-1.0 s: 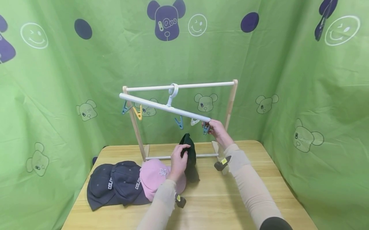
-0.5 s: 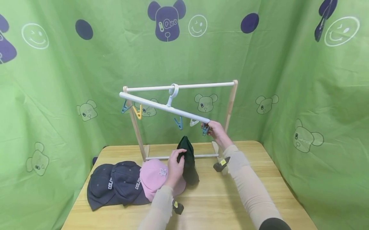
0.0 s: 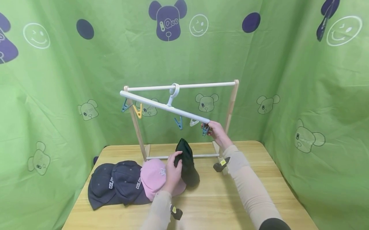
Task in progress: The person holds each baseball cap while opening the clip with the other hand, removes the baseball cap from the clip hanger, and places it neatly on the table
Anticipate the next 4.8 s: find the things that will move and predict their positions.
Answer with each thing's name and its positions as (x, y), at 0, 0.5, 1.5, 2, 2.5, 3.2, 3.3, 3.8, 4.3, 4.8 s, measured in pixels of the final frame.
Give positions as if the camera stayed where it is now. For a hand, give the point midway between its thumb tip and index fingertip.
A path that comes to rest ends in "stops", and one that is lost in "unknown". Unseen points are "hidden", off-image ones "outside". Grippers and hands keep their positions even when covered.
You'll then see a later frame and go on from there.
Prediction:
dark green baseball cap: (187, 163) (187, 165) (190, 170) (191, 172) (191, 174) stops
left hand: (191, 155) (186, 157) (188, 166) (189, 170) (189, 172) (189, 176) stops

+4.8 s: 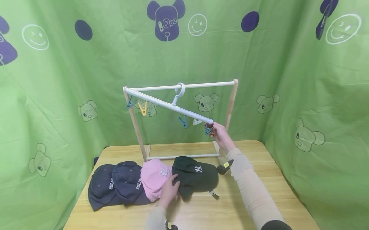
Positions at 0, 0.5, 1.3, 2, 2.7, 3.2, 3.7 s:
light blue clip hanger: (173, 107) (174, 107) (181, 105) stops
left hand: (188, 176) (185, 176) (182, 174) (176, 170) (156, 165) (147, 157) (149, 155)
right hand: (217, 125) (219, 124) (223, 120) (225, 127) (238, 138) (240, 144) (242, 148)

